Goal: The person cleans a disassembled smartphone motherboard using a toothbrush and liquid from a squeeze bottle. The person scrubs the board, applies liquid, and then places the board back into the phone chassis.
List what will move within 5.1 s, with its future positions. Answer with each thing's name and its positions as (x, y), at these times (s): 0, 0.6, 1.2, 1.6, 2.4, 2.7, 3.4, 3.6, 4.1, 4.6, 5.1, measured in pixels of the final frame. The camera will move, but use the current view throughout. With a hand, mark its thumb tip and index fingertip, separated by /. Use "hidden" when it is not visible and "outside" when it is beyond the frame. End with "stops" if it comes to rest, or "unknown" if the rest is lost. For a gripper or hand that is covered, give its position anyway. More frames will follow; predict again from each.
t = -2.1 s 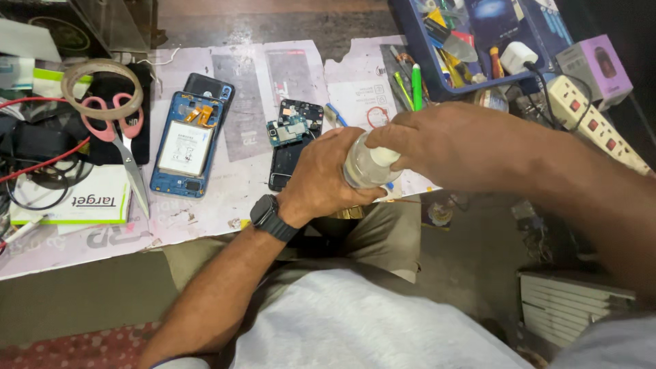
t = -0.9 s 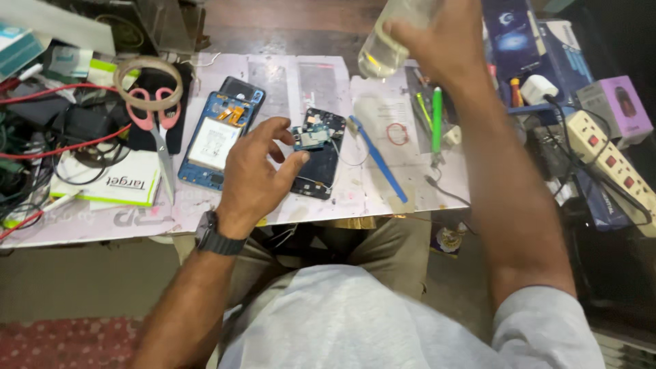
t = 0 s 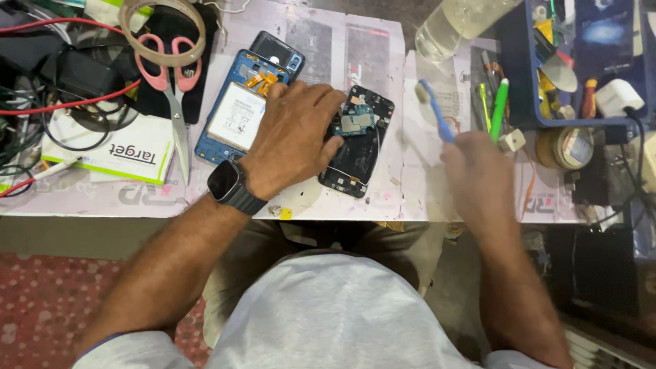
blue toothbrush: (444, 127) (388, 144) (398, 132) (400, 139) (375, 148) (380, 149) (399, 148) (384, 148) stops
left hand: (339, 142)/(343, 97) (342, 141)/(343, 84) (343, 144)/(339, 69) (342, 143)/(336, 65) (345, 142)/(334, 56) (344, 140)/(334, 55) (344, 142)/(340, 60) stops
right hand: (446, 150)/(452, 144) (407, 161)/(404, 141) (408, 154)/(405, 133) (412, 162)/(407, 144) (393, 165)/(385, 146) (393, 171)/(387, 150) (412, 168)/(406, 144) (407, 170)/(400, 149) stops

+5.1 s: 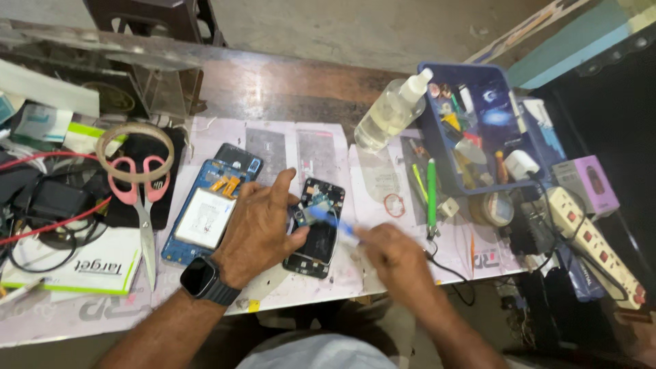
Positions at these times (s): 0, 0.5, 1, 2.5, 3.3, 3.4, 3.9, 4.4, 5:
clear plastic bottle with white cap: (390, 114) (390, 114) (390, 114) (390, 114) (390, 114) (388, 109) (387, 116) (398, 137) (472, 254)
blue toothbrush: (345, 229) (351, 218) (351, 233) (357, 217) (384, 213) stops
left hand: (305, 230)/(293, 170) (308, 228)/(292, 169) (309, 229)/(293, 170) (308, 228)/(296, 171) (311, 222)/(302, 191) (311, 222)/(302, 192) (319, 212)/(306, 185) (338, 183)/(331, 155) (366, 201)/(368, 184)
right hand: (364, 245)/(358, 228) (362, 235)/(358, 217) (369, 248)/(361, 229) (369, 235)/(365, 217) (385, 123)/(438, 71) (372, 112)/(426, 61) (377, 125)/(426, 68) (387, 148)/(454, 91) (465, 259)/(565, 233)

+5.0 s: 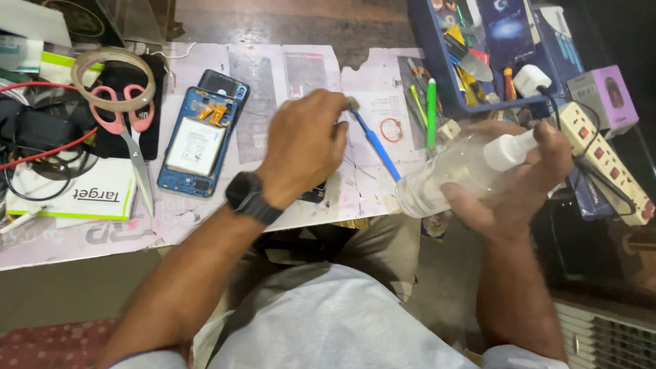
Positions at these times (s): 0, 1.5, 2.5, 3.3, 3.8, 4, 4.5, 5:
clear plastic bottle with white cap: (456, 176) (418, 183) (411, 190) (387, 46) (352, 40) (359, 41) stops
left hand: (345, 127)/(346, 109) (364, 105)/(398, 77) (361, 108)/(394, 81) (344, 69)/(342, 27) (354, 75)/(341, 19) (361, 74)/(347, 17) (363, 71)/(344, 27) (362, 73)/(345, 28)
right hand: (446, 178)/(542, 128) (398, 188)/(469, 134) (394, 201)/(483, 135) (370, 58)/outside (345, 66)/outside (357, 63)/outside (358, 59)/outside (358, 61)/outside

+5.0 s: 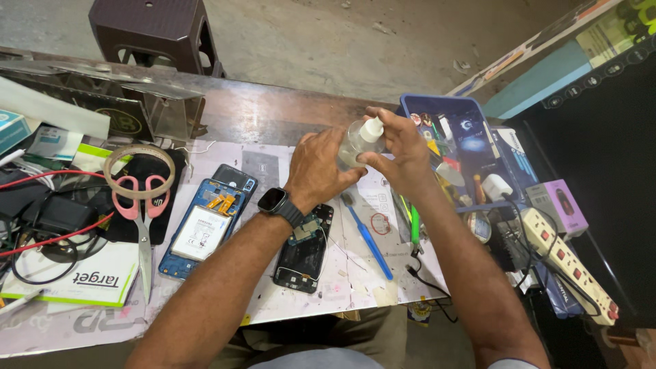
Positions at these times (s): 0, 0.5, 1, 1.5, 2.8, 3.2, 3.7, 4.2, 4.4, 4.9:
left hand: (363, 172)/(349, 136) (362, 171)/(348, 135) (363, 171)/(349, 137) (363, 171)/(347, 137) (363, 170)/(348, 136) (337, 129)/(334, 86) (282, 106)/(323, 81) (239, 97)/(326, 73) (236, 98)/(332, 73) (291, 95)/(331, 85)
right hand: (360, 162)/(379, 115) (358, 160)/(380, 113) (358, 161)/(380, 114) (358, 161)/(380, 114) (360, 161)/(381, 113) (355, 168)/(383, 119) (355, 169)/(385, 118) (385, 165)/(432, 107) (398, 169)/(426, 134) (346, 191)/(349, 187)

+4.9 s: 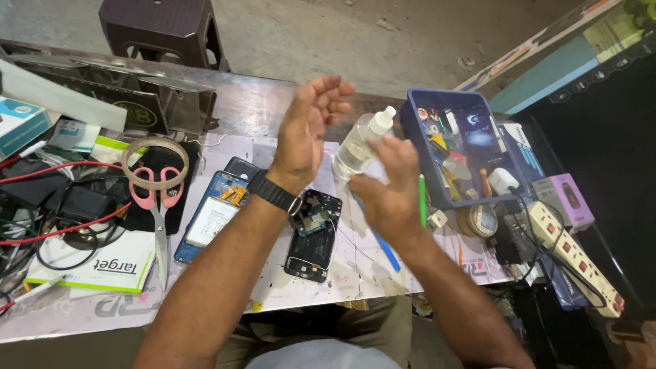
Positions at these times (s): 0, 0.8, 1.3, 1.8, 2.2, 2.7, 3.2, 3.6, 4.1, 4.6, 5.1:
clear plastic bottle with white cap: (362, 144) (369, 134) (370, 134) (371, 134) (371, 134) (371, 133) (376, 135) (373, 147) stops
blue toothbrush: (383, 244) (383, 244) (383, 244) (383, 244) (383, 244) (383, 244) (383, 244) (383, 244) (383, 244) (365, 219) (345, 236)
left hand: (300, 86)/(339, 77) (375, 157)/(360, 107) (374, 158)/(359, 107) (374, 159)/(359, 109) (374, 159)/(360, 109) (373, 161)/(359, 109) (379, 158)/(368, 107) (373, 168)/(378, 150) (281, 273)/(269, 252) (296, 244)/(288, 215) (297, 244)/(286, 201)
right hand: (352, 182)/(355, 178) (386, 117)/(383, 106) (387, 116)/(383, 107) (386, 115)/(383, 106) (372, 136)/(380, 116) (378, 123)/(374, 113) (458, 165)/(409, 161) (433, 227)/(440, 252) (365, 265)/(366, 256) (365, 227)/(372, 215) (356, 241)/(352, 232)

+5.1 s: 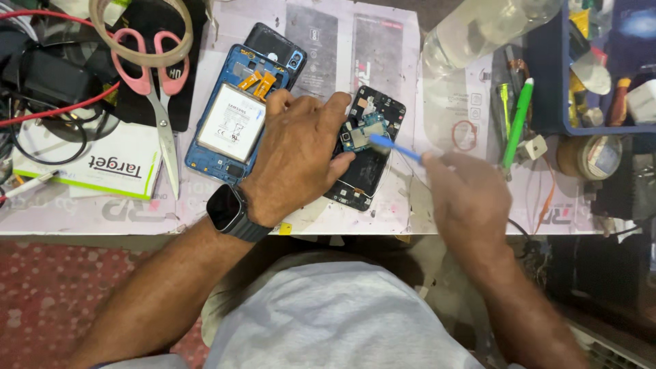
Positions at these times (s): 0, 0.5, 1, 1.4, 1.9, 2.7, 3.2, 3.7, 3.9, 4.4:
blue toothbrush: (415, 157) (399, 149) (411, 145) (403, 157) (448, 152) (468, 178) (484, 198) hidden hidden hidden
left hand: (351, 156)/(348, 100) (353, 157)/(345, 85) (353, 159)/(342, 89) (354, 160)/(345, 90) (359, 162)/(350, 90) (358, 163)/(344, 88) (357, 161)/(349, 89) (359, 161)/(350, 93) (358, 161)/(348, 92) (358, 159)/(354, 96)
right hand: (429, 166)/(427, 154) (418, 167)/(410, 151) (426, 162)/(420, 146) (420, 172)/(415, 159) (461, 173)/(460, 155) (390, 169)/(414, 105) (377, 163)/(392, 110) (380, 167)/(405, 114) (381, 168)/(407, 113) (387, 168)/(408, 113)

